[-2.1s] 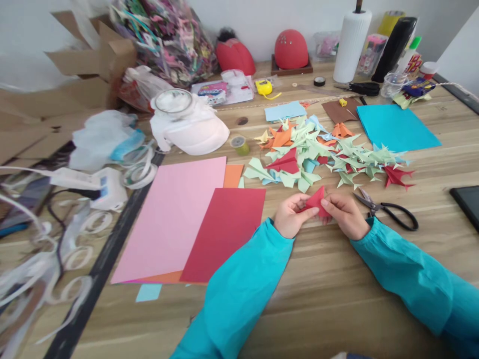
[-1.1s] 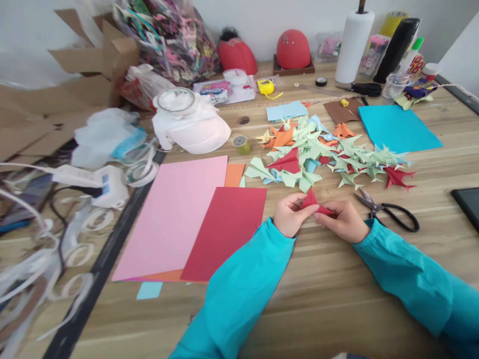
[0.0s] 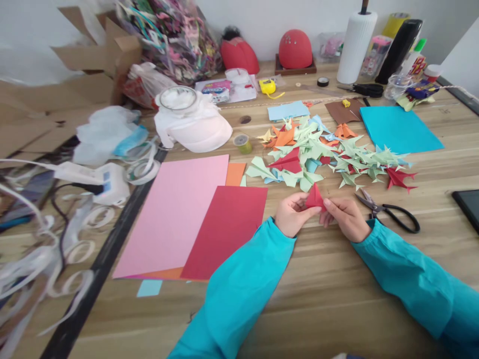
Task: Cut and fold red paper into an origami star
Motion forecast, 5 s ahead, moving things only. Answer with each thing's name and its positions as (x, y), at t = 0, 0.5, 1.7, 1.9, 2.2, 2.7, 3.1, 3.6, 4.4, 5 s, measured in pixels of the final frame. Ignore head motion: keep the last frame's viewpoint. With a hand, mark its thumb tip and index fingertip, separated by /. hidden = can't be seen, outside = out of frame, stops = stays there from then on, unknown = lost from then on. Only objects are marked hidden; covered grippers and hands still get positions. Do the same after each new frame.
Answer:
red paper origami star: (315, 199) (321, 197) (325, 198) (326, 199) (327, 202) (325, 203) (324, 202) (324, 200) (323, 202) (323, 204)
left hand: (324, 209)/(318, 198) (320, 203)/(318, 197) (325, 211)/(318, 202) (327, 212)/(321, 202) (321, 204)/(321, 201) (322, 209)/(326, 198) (319, 207)/(325, 202) (319, 207)/(324, 204) (323, 207)/(309, 203) (319, 203)/(308, 204)
right hand: (324, 201)/(321, 219) (325, 199)/(324, 213) (321, 204)/(321, 207) (325, 200)/(325, 208) (328, 196)/(326, 207) (325, 198)/(329, 208) (325, 201)/(327, 207) (325, 201)/(326, 208) (320, 211)/(320, 210) (320, 212)/(323, 213)

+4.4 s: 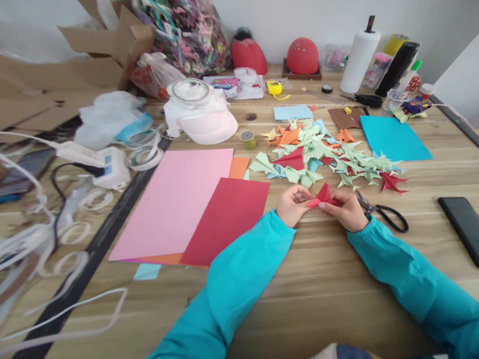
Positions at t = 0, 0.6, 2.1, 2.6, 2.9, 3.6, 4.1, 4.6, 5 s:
red paper origami star: (323, 198) (322, 200) (322, 198) (323, 196) (325, 192) (321, 192) (319, 192) stops
left hand: (323, 203)/(309, 198) (319, 198)/(309, 199) (323, 200)/(318, 205) (327, 206)/(321, 202) (324, 203)/(320, 200) (322, 198)/(316, 191) (318, 195)/(312, 190) (317, 198)/(314, 198) (319, 199)/(317, 195)
right hand: (320, 206)/(319, 206) (320, 207)/(322, 209) (318, 207)/(320, 210) (320, 202)/(320, 205) (322, 199)/(322, 205) (324, 197)/(323, 198) (324, 201)/(325, 190) (325, 199)/(325, 198) (322, 201)/(322, 196)

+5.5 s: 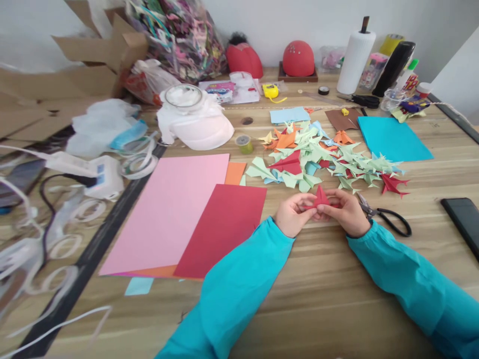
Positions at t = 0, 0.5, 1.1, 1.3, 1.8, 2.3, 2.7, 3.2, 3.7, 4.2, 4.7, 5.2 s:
red paper origami star: (320, 199) (325, 200) (327, 198) (327, 198) (327, 200) (328, 199) (324, 202) (316, 199) (322, 212) (323, 211) (322, 211) (319, 209)
left hand: (323, 210)/(315, 199) (320, 204)/(314, 201) (317, 202)/(318, 204) (318, 202)/(319, 206) (326, 211)/(321, 213) (318, 203)/(323, 213) (324, 208)/(322, 205) (318, 202)/(312, 195) (329, 219)/(325, 211) (330, 218)/(324, 210) (326, 218)/(319, 210) (324, 214)/(321, 211)
right hand: (319, 208)/(319, 200) (319, 207)/(317, 207) (321, 205)/(320, 207) (322, 205)/(319, 207) (321, 207)/(320, 212) (322, 205)/(320, 211) (319, 209)/(319, 214) (323, 206)/(323, 203) (337, 217)/(332, 209) (329, 222)/(328, 211) (323, 223)/(324, 213) (324, 221)/(325, 208)

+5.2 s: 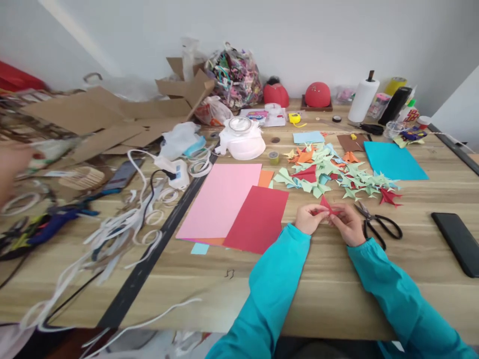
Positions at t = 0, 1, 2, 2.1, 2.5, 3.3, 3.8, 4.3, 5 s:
red paper origami star: (327, 207) (332, 206) (331, 209) (331, 210) (330, 212) (329, 212) (328, 204) (317, 199) (319, 199)
left hand: (331, 212)/(329, 210) (330, 211)/(328, 203) (332, 212)/(326, 196) (331, 211)/(326, 197) (332, 211)/(328, 202) (330, 209)/(326, 198) (331, 208)/(324, 197) (320, 199)/(315, 196) (322, 200)/(317, 195)
right hand: (331, 216)/(332, 207) (336, 212)/(337, 199) (336, 212)/(336, 203) (333, 212)/(334, 210) (334, 212)/(334, 219) (333, 213)/(333, 216) (331, 213)/(331, 219) (327, 216)/(325, 222) (358, 219)/(358, 213)

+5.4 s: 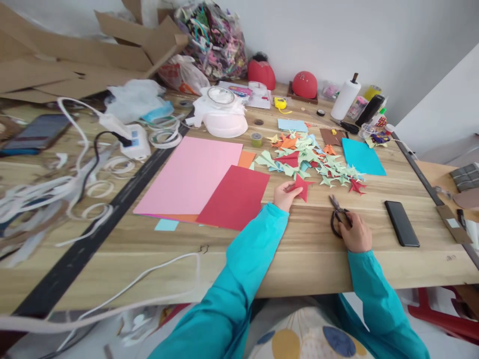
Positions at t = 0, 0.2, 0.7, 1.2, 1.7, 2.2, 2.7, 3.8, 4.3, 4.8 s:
red paper origami star: (301, 186) (306, 197) (309, 205) stops
black-handled scissors: (339, 215) (333, 236) (325, 252) (322, 250) stops
left hand: (304, 189)/(299, 184) (309, 198)/(303, 194) (311, 205)/(306, 202) stops
right hand: (342, 224)/(345, 215) (335, 245)/(340, 227) (324, 253)/(317, 242) (320, 254)/(314, 243) (319, 250)/(314, 241) (320, 250)/(315, 242) (319, 250)/(315, 242) (317, 251)/(315, 242) stops

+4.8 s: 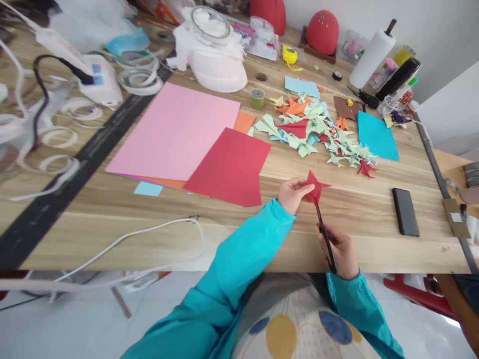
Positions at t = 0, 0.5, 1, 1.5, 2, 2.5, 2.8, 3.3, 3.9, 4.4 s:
red paper origami star: (314, 187) (315, 188) (315, 189) (311, 183) (316, 182) (320, 190) (319, 193) (324, 182) stops
black-handled scissors: (323, 231) (323, 233) (323, 232) (347, 208) (355, 192) (361, 196) stops
left hand: (317, 186)/(312, 184) (317, 186)/(313, 184) (318, 186)/(312, 184) (313, 181)/(307, 179) (316, 184)/(306, 182) (320, 188)/(309, 190) (324, 188)/(314, 190) (325, 192)/(315, 177) (321, 187)/(321, 185) (322, 192)/(325, 186)
right hand: (316, 236)/(314, 226) (316, 236)/(314, 226) (315, 236)/(314, 228) (345, 214)/(350, 204) (350, 194)/(352, 188) (324, 190)/(318, 184) (326, 191)/(324, 189) (329, 181)/(330, 183) (325, 185)/(320, 177) (328, 183)/(323, 179)

